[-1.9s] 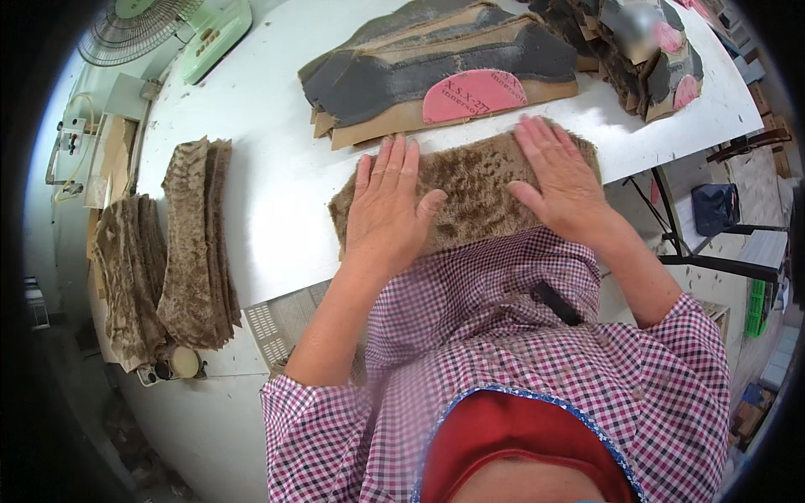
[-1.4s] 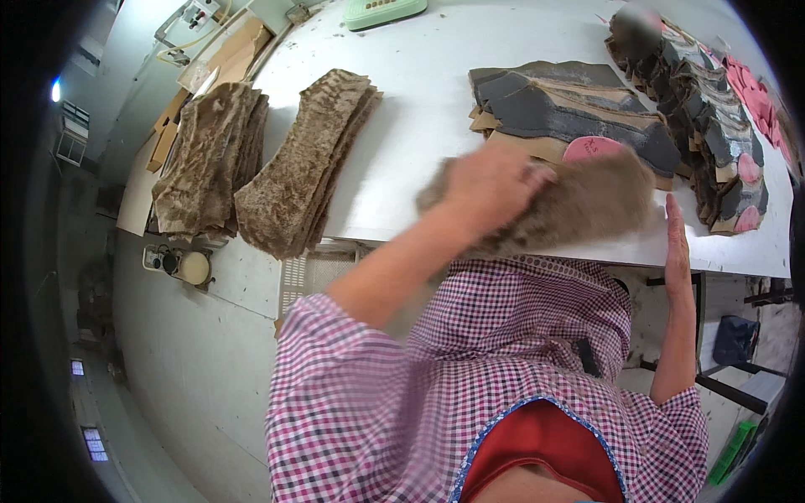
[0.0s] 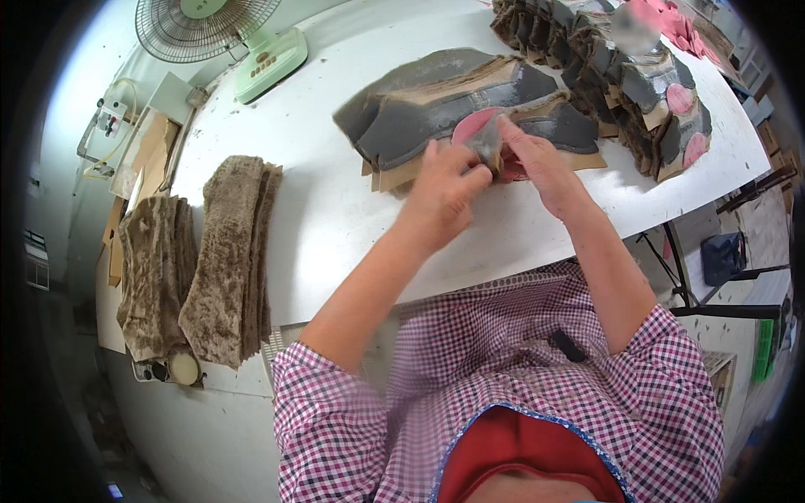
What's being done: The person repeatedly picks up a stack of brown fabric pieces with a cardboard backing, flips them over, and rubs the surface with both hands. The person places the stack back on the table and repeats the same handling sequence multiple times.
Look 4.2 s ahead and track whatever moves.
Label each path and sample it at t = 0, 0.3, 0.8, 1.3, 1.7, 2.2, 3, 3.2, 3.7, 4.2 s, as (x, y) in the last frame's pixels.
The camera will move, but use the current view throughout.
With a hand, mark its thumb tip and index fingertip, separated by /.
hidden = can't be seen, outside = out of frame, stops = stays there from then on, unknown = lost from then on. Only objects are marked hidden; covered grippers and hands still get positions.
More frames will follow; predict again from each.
brown fur-lined boot upper: (484, 145) (499, 167) (587, 215) (484, 178) (506, 243) (491, 252) (478, 240) (481, 244) (478, 262) (492, 280)
left hand: (466, 184)/(482, 176) (474, 181)/(473, 167) (486, 177)/(503, 164) (517, 245)/(520, 209) (448, 261)/(476, 238) (473, 301)/(498, 252) (476, 309)/(506, 259) (484, 310)/(506, 267) (414, 232)/(438, 200) (425, 263)/(460, 226)
right hand: (500, 138)/(498, 158) (505, 157)/(511, 165) (637, 247)/(612, 207) (555, 263)/(556, 198) (589, 205)/(575, 205) (517, 233)/(506, 232) (560, 271)/(561, 264) (566, 274)/(566, 268) (554, 281)/(559, 279) (558, 186)/(510, 180)

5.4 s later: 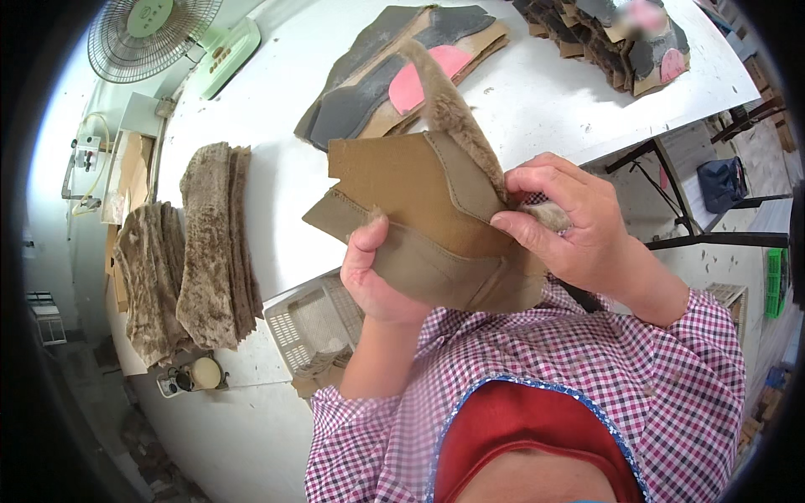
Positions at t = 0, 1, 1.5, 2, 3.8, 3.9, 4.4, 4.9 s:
brown fur-lined boot upper: (447, 220) (458, 231) (464, 232) (472, 164) (405, 189) (406, 186) (390, 170) (372, 171)
left hand: (364, 227)/(393, 168) (405, 231)/(436, 176) (417, 228)/(446, 182) (418, 227)/(451, 175) (435, 255)/(426, 189) (436, 252)/(427, 186) (443, 267)/(433, 196) (431, 219)/(407, 176)
right hand: (505, 218)/(514, 192) (509, 220)/(517, 207) (504, 196)/(507, 185) (518, 71)/(507, 84) (553, 151)/(550, 128) (535, 200)/(541, 170) (527, 240)/(540, 225) (543, 203)/(534, 203)

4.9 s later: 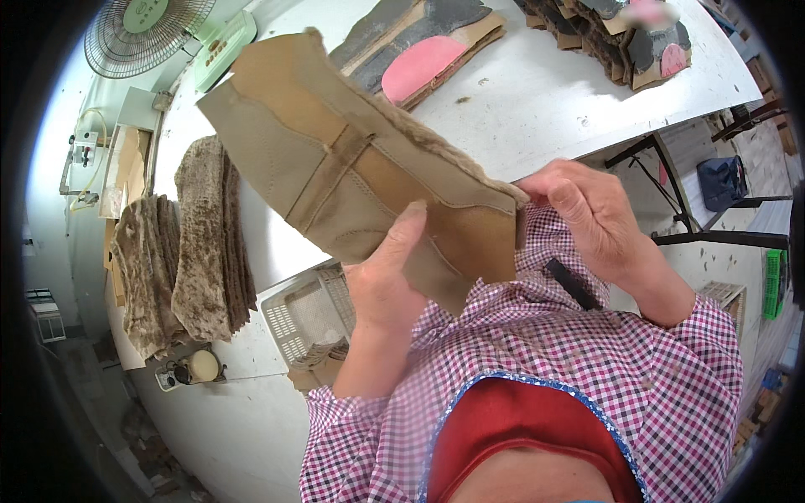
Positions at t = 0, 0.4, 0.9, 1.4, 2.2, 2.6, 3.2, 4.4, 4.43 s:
brown fur-lined boot upper: (358, 163) (360, 167) (359, 163) (375, 164) (419, 144) (409, 163) (390, 151) (461, 164) (460, 164)
left hand: (419, 213)/(396, 168) (425, 214)/(407, 174) (437, 211)/(412, 169) (458, 219)/(436, 183) (513, 239)/(496, 213) (486, 235)/(468, 207) (441, 202)/(416, 163) (365, 168)/(369, 174) (366, 170)/(367, 177)
right hand: (536, 197)/(527, 197) (510, 224)/(525, 209) (493, 202)/(509, 176) (488, 199)/(496, 189) (502, 164)/(501, 162) (554, 67)/(516, 54) (528, 190)/(537, 225) (468, 174)/(453, 144) (468, 175)/(453, 145)

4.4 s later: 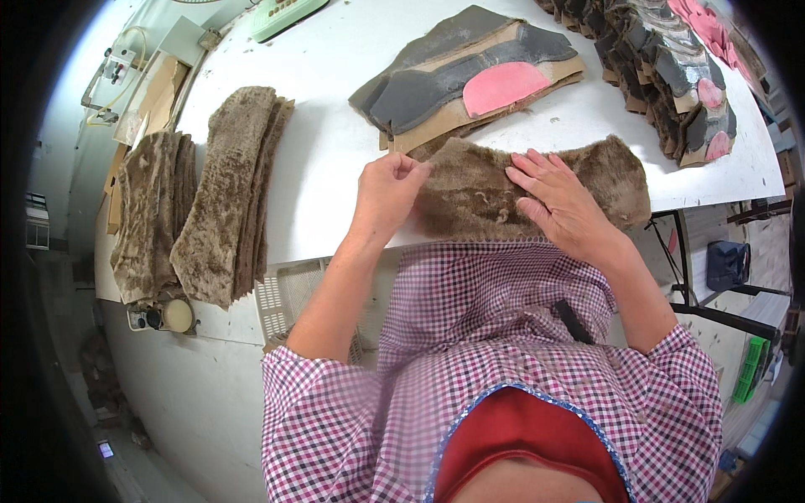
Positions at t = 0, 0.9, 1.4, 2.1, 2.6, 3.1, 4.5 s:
brown fur-lined boot upper: (522, 192) (561, 189) (549, 197) (216, 198) stops
brown fur-lined boot upper: (475, 88) (475, 88) (475, 88) (475, 88) (475, 88) (474, 94) (472, 156)
left hand: (424, 171)/(421, 177) (456, 175)/(463, 149) (529, 193)/(527, 147) (196, 179)/(195, 184) (343, 120)/(331, 106) (487, 139)/(501, 125) (458, 153)/(488, 128)
right hand: (524, 205)/(515, 172) (489, 228)/(491, 182) (584, 192)/(600, 148) (638, 157)/(629, 144) (551, 126)/(541, 117) (474, 88)/(485, 106) (587, 238)/(577, 162)

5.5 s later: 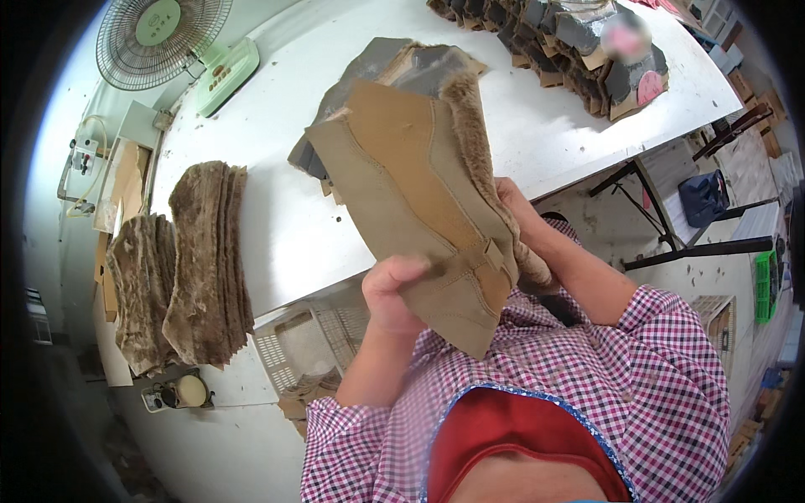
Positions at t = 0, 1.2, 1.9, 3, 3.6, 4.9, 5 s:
brown fur-lined boot upper: (434, 207) (422, 202) (423, 214) (441, 246) (408, 251) (429, 254) (434, 258)
left hand: (408, 267)/(434, 207) (430, 273)/(457, 215) (346, 212)/(377, 177) (380, 264)/(405, 207) (342, 273)/(376, 206) (397, 257)/(422, 206) (400, 256)/(424, 206)
right hand: (462, 196)/(455, 196) (513, 228)/(519, 216) (510, 231)/(515, 224) (422, 177)/(415, 184) (471, 250)/(474, 222) (460, 238)/(467, 223) (456, 230)/(466, 214)

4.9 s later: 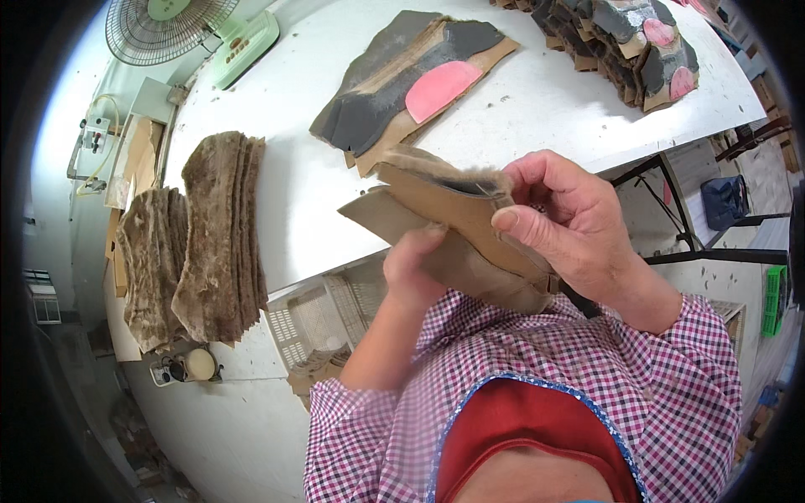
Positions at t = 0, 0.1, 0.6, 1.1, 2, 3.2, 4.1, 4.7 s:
brown fur-lined boot upper: (459, 233) (464, 238) (485, 164) (450, 173) (432, 193) (403, 165) (425, 156) (448, 143)
left hand: (427, 234)/(453, 182) (430, 234)/(456, 182) (519, 298)/(527, 245) (473, 283)/(479, 228) (452, 265)/(448, 197) (481, 238)/(465, 209) (502, 255)/(495, 227) (533, 252)/(524, 231)
right hand: (500, 218)/(507, 202) (498, 209)/(507, 193) (533, 18)/(511, 28) (545, 164)/(517, 173) (535, 121)/(525, 116) (533, 217)/(540, 204) (525, 218)/(527, 206) (550, 177)/(549, 173)

